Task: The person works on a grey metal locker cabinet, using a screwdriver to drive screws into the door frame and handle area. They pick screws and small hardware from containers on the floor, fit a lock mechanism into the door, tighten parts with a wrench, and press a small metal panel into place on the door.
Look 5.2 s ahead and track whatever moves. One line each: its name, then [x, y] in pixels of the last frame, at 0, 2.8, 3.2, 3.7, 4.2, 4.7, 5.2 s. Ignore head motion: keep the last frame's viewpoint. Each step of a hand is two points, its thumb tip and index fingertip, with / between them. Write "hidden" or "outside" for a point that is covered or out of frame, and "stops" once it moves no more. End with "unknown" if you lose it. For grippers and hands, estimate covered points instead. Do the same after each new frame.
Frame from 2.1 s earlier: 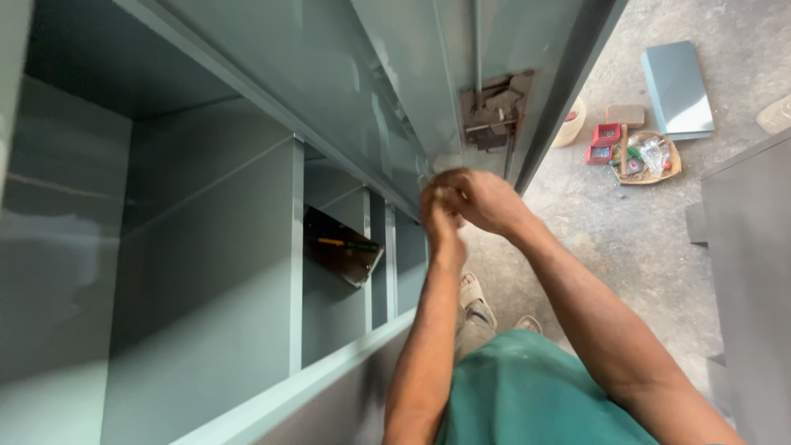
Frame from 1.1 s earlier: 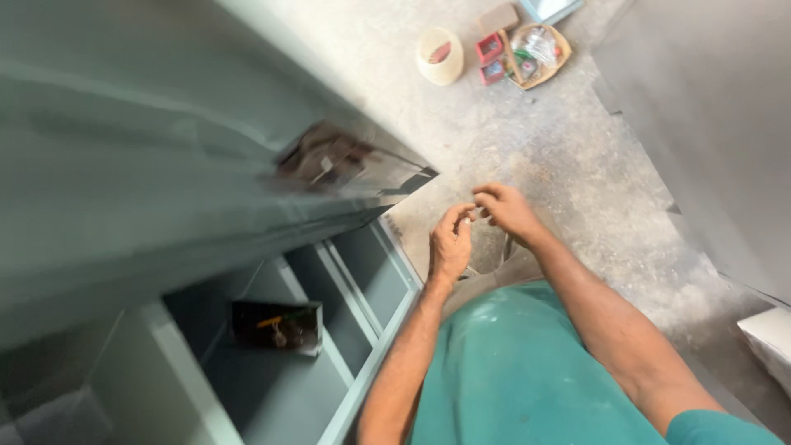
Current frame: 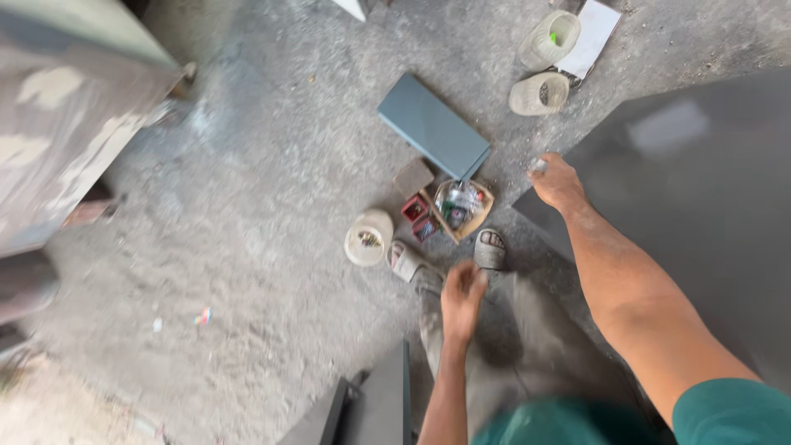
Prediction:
small plastic jar of screws with green packet: [550, 40] [436, 300] [437, 301] [450, 274] stops
large plastic jar of washers: [368, 237] [397, 268] [389, 275] stops
left hand: [482, 273]/[473, 260] [402, 251]/[389, 247] [456, 281]/[413, 287] [479, 276]/[446, 271] [480, 276]/[450, 272] [472, 275]/[453, 255] [472, 277]/[450, 266]
right hand: [528, 171]/[542, 153] [451, 287]/[442, 290] [443, 298]/[434, 297] [450, 265]/[447, 260] [453, 270]/[450, 266] [451, 275]/[448, 272] [448, 265]/[444, 262]

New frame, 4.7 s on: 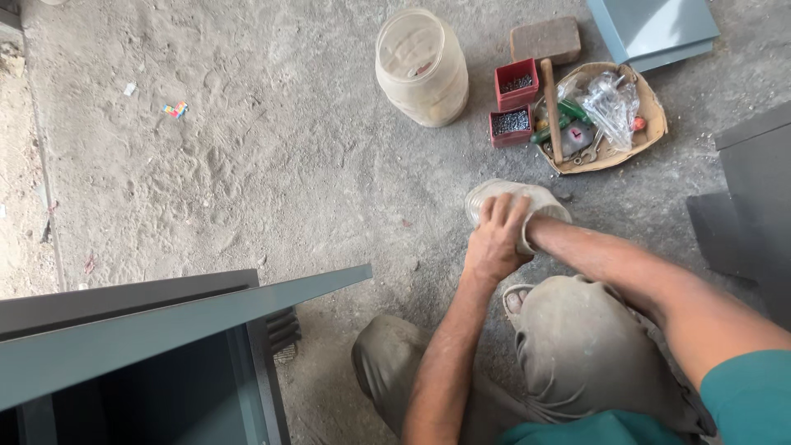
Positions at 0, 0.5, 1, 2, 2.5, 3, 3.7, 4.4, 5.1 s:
small plastic jar of screws with green packet: [517, 210] [509, 214] [515, 213] [459, 180] stops
large plastic jar of washers: [421, 68] [421, 68] [421, 68] [421, 68] [418, 96] [450, 88] [462, 95] [414, 92] [404, 93]
left hand: [534, 256]/[529, 192] [530, 259]/[513, 202] [540, 265]/[531, 196] [490, 192]/[431, 164] [404, 153]/[400, 138] [425, 92]/[409, 79] [452, 129]/[436, 113] [377, 91]/[374, 95] [525, 204]/[543, 197]
right hand: [499, 239]/[496, 235] [503, 222]/[499, 219] [515, 229]/[510, 227] [499, 172]/[496, 180] [421, 91]/[424, 82] [478, 124]/[453, 122] [442, 122]/[443, 121] [552, 114]/[532, 112] [584, 205]/[566, 194]

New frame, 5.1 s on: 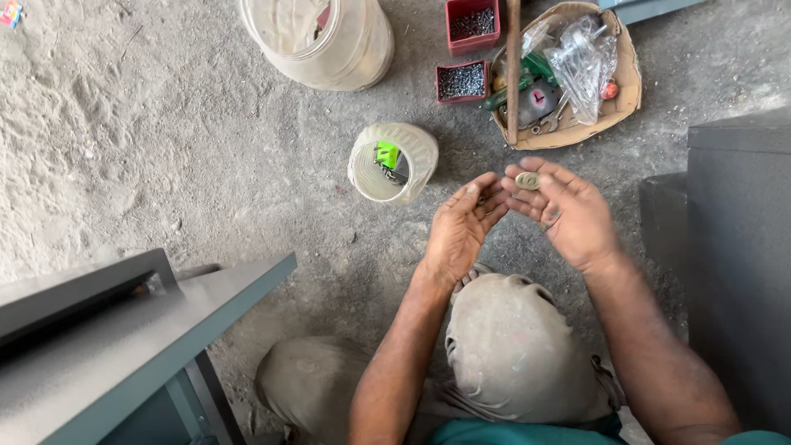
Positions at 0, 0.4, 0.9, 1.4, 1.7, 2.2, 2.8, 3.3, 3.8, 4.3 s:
steel open-end wrench: hidden hidden hidden hidden hidden [574, 113] [568, 137] [588, 109] [616, 122] [470, 214]
clear plastic bag: [582, 64] [582, 64] [579, 58] [575, 103] [584, 125] [529, 170] stops
pair of brass washers: [528, 180] [458, 213] [445, 240] [443, 234] [438, 240] [444, 234] [441, 245] [453, 233] hidden hidden
left hand: [472, 182]/[493, 172] [444, 199]/[466, 187] [440, 210]/[456, 209] [441, 205]/[455, 203] [438, 210]/[452, 208] [448, 215]/[457, 204] [444, 221]/[453, 210] [457, 215]/[468, 204] [455, 212]/[468, 205] [462, 205]/[483, 209]
right hand: [534, 190]/[517, 174] [567, 125]/[569, 116] [567, 102]/[576, 107] [543, 144]/[570, 126] [588, 126]/[590, 110] [584, 103]/[585, 87] [575, 111]/[583, 108] [588, 117]/[582, 121] [634, 123]/[632, 125] [504, 226]/[497, 219]

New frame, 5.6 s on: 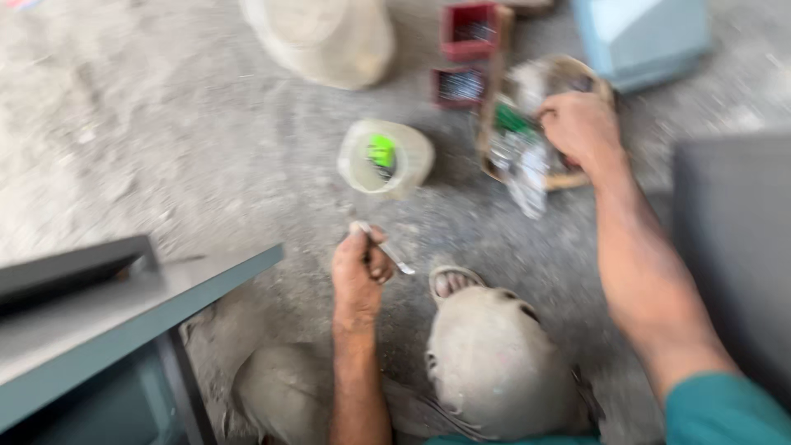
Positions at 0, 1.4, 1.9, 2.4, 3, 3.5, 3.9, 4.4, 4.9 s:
large plastic jar of washers: [321, 35] [383, 42] [372, 44] [294, 122] stops
steel open-end wrench: [384, 250] [398, 90] [390, 78] [260, 173] [21, 348] outside outside outside outside
left hand: [353, 228]/[377, 237] [400, 91]/[399, 111] [388, 86]/[389, 97] unknown
right hand: [545, 101]/[535, 96] [380, 59]/[373, 60] [382, 60]/[372, 52] [299, 59]/[286, 52] unknown

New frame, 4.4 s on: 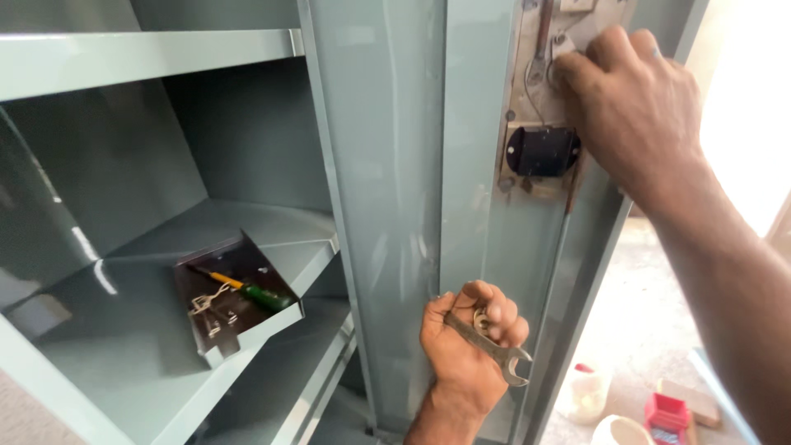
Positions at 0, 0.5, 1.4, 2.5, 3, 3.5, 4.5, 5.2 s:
steel open-end wrench: [486, 345] [473, 378] [491, 389] [461, 382] [469, 379] [490, 365] [524, 274] [498, 224]
pair of brass washers: [481, 321] [470, 345] [488, 337] [566, 79] [566, 74] stops
small steel nut: hidden [478, 340] hidden hidden hidden [567, 72] stops
left hand: [450, 291]/[480, 292] [437, 323]/[462, 275] [456, 341]/[478, 301] [450, 343]/[461, 345] [457, 337]/[469, 345] [469, 313]/[504, 284] [530, 223]/[547, 204] [542, 203]/[544, 182]

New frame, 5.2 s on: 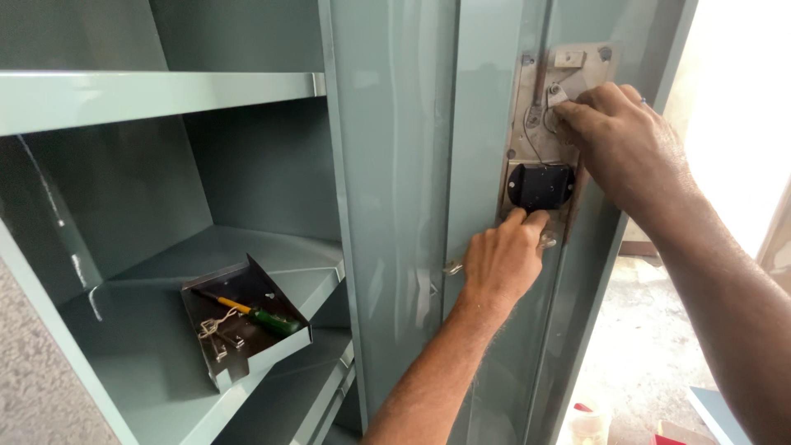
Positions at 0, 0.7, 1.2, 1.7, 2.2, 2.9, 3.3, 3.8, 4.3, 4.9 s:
steel open-end wrench: [498, 256] [499, 261] [498, 264] [498, 265] [498, 265] [491, 270] [506, 324] [603, 299] [621, 149] [586, 138]
left hand: [540, 237]/[541, 217] [535, 241]/[542, 216] [532, 244]/[544, 215] [527, 246]/[544, 215] [529, 245]/[544, 216] [526, 251]/[532, 219] [555, 305]/[525, 264] [596, 244]/[579, 229] [548, 243]/[539, 243] [572, 236]/[561, 241]
right hand: [569, 128]/[562, 109] [557, 128]/[581, 123] [551, 117]/[593, 134] [562, 129]/[597, 130] [557, 120]/[599, 130] [547, 125]/[582, 125] [597, 274]/[617, 285] [652, 370]/[626, 393] [695, 129]/[680, 143] [661, 128]/[645, 127]

